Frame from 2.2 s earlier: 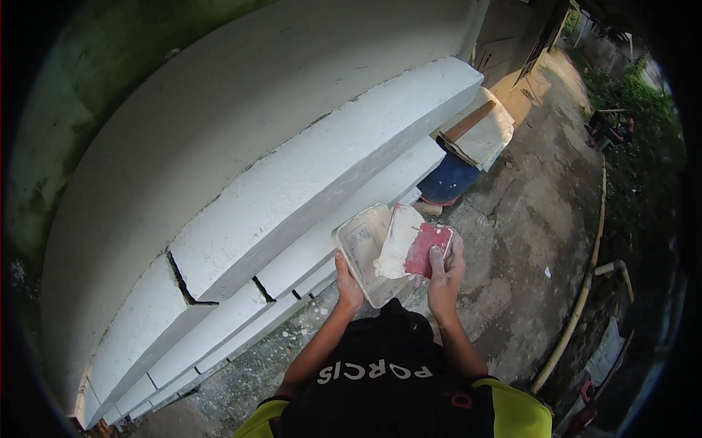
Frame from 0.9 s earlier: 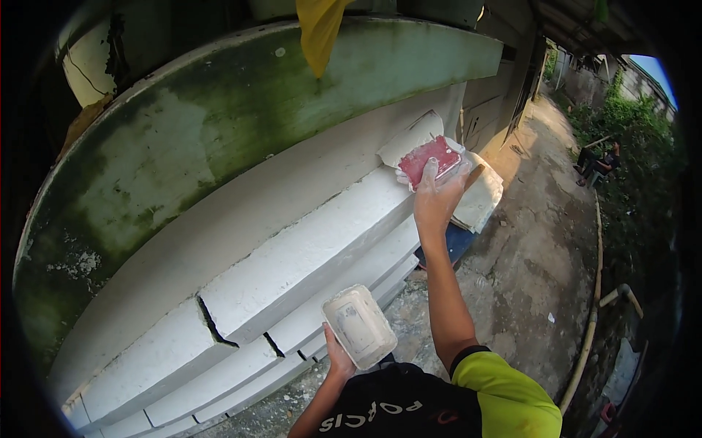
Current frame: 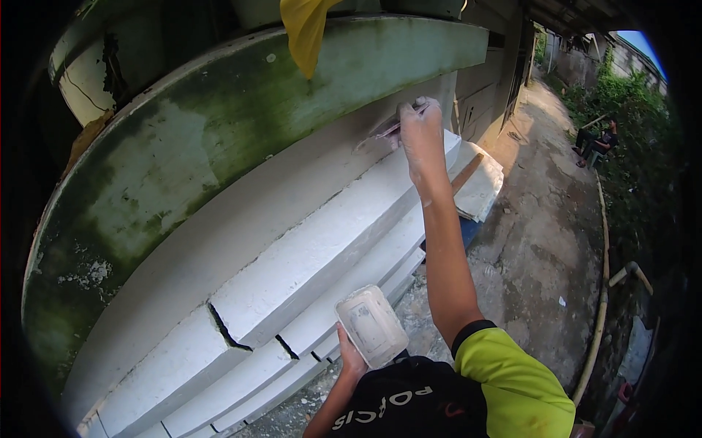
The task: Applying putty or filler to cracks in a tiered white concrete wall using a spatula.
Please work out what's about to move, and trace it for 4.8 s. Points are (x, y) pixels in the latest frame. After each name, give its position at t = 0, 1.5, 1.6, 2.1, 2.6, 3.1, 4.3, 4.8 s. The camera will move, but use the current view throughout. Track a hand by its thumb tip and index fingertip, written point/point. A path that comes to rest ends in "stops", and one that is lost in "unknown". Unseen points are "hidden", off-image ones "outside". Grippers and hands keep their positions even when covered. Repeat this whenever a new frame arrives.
red putty spatula: (386, 130) (415, 129) (413, 130) (360, 139) (369, 134) (405, 106) (388, 112) (377, 150)
right hand: (400, 107)/(406, 104) (432, 127)/(438, 87) (430, 124)/(432, 91) (381, 129)/(358, 121) (392, 126)/(372, 119) (425, 106)/(410, 93) (401, 118)/(392, 103) (386, 139)/(380, 124)

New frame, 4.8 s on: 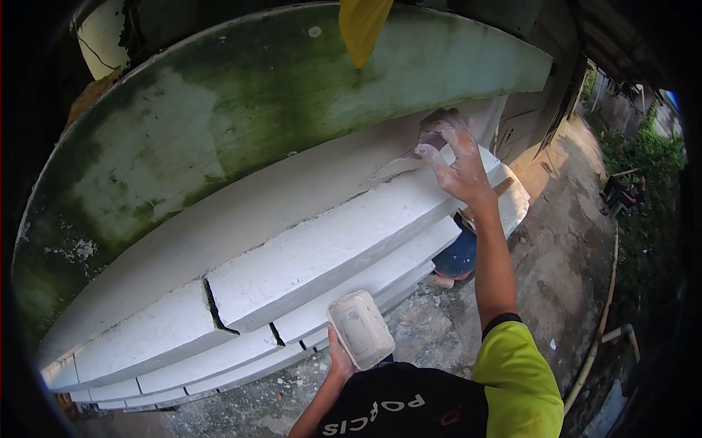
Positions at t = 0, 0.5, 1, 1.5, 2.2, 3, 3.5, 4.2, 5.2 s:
white plastic putty tray: (361, 330) (361, 328) (361, 326) hidden hidden hidden (372, 333) (371, 333) (383, 340)
red putty spatula: (411, 157) (375, 171) (446, 115) (461, 118) (515, 124) (500, 127) (428, 148) (448, 136) (337, 179)
right hand: (423, 147)/(420, 130) (388, 169)/(385, 156) (454, 103)/(461, 93) (470, 97)/(471, 97) (529, 122)/(528, 123) (493, 129)/(500, 121) (428, 173)/(435, 152) (441, 158)/(452, 141) (333, 198)/(332, 175)

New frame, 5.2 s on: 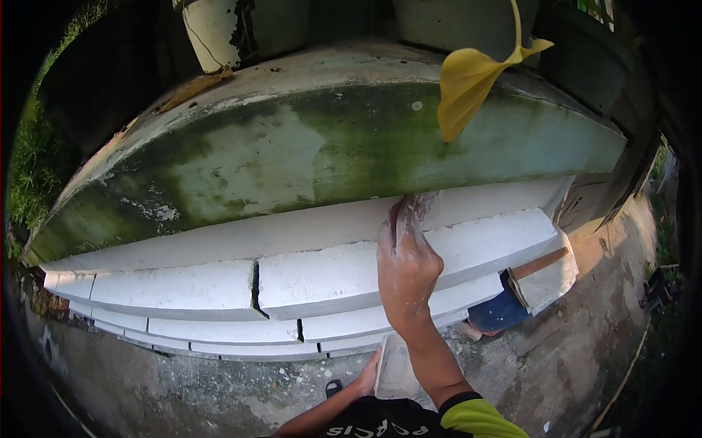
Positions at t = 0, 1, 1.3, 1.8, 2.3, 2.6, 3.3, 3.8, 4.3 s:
white plastic putty tray: (395, 369) (264, 415) outside outside (134, 404) (110, 385) (97, 371) (100, 363) (110, 357)
red putty spatula: (404, 214) (250, 429) outside (171, 436) (117, 390) (103, 372) (88, 364) (90, 355) (97, 347)
left hand: (377, 347)/(397, 351) (238, 422)/(257, 406) outside/(215, 435) outside (128, 414)/(131, 400) (104, 395)/(109, 383) (90, 375)/(97, 369) (91, 365)/(100, 360) (100, 359)/(108, 354)
right hand: (395, 230)/(400, 209) (256, 428)/(255, 419) outside/(204, 436) (168, 431)/(164, 425) (115, 384)/(113, 378) (101, 366)/(101, 361) (89, 366)/(87, 359) (91, 353)/(90, 349) (97, 345)/(98, 339)

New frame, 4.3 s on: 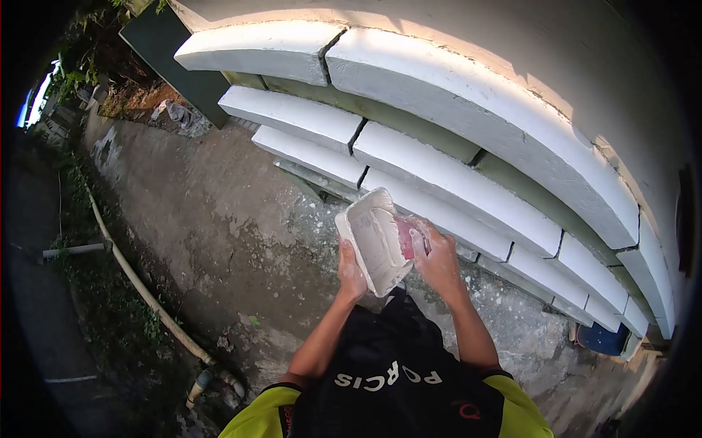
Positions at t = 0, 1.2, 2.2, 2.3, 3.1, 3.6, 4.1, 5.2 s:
white plastic putty tray: (374, 241) (339, 226) (369, 253) (370, 253) (358, 264) (363, 249) (352, 238) (345, 245)
red putty spatula: (399, 235) (361, 237) (384, 235) (381, 237) (360, 246) (342, 277) (371, 257) (366, 276)
left hand: (339, 241)/(354, 227) (304, 224)/(330, 205) (336, 231)/(372, 233) (339, 231)/(373, 233) (340, 228)/(365, 240) (340, 220)/(367, 234) (317, 224)/(343, 217) (310, 237)/(343, 207)
right hand: (414, 234)/(410, 219) (377, 236)/(382, 217) (389, 242)/(391, 227) (383, 242)/(386, 226) (379, 258)/(357, 240) (364, 280)/(339, 266) (382, 270)/(376, 246) (376, 267)/(367, 245)

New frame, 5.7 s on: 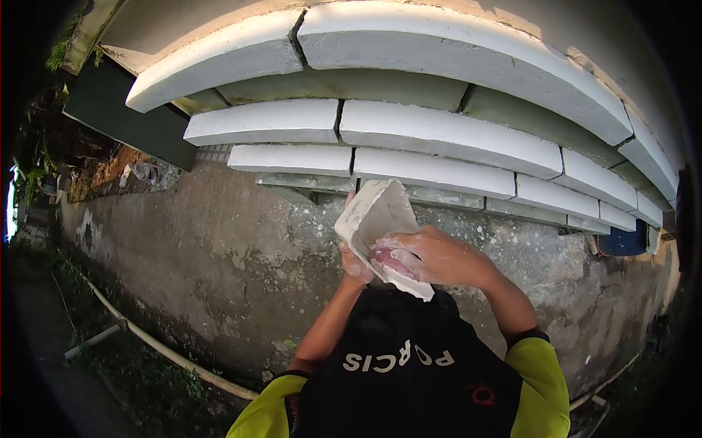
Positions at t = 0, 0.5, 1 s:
white plastic putty tray: (375, 224) (355, 227) (355, 224)
red putty spatula: (399, 269) (399, 261) (386, 246)
left hand: (343, 247)/(348, 198) (349, 248)/(343, 211) (346, 248)/(355, 213)
right hand: (404, 264)/(380, 243) (400, 244)/(390, 224) (391, 226)/(382, 208)

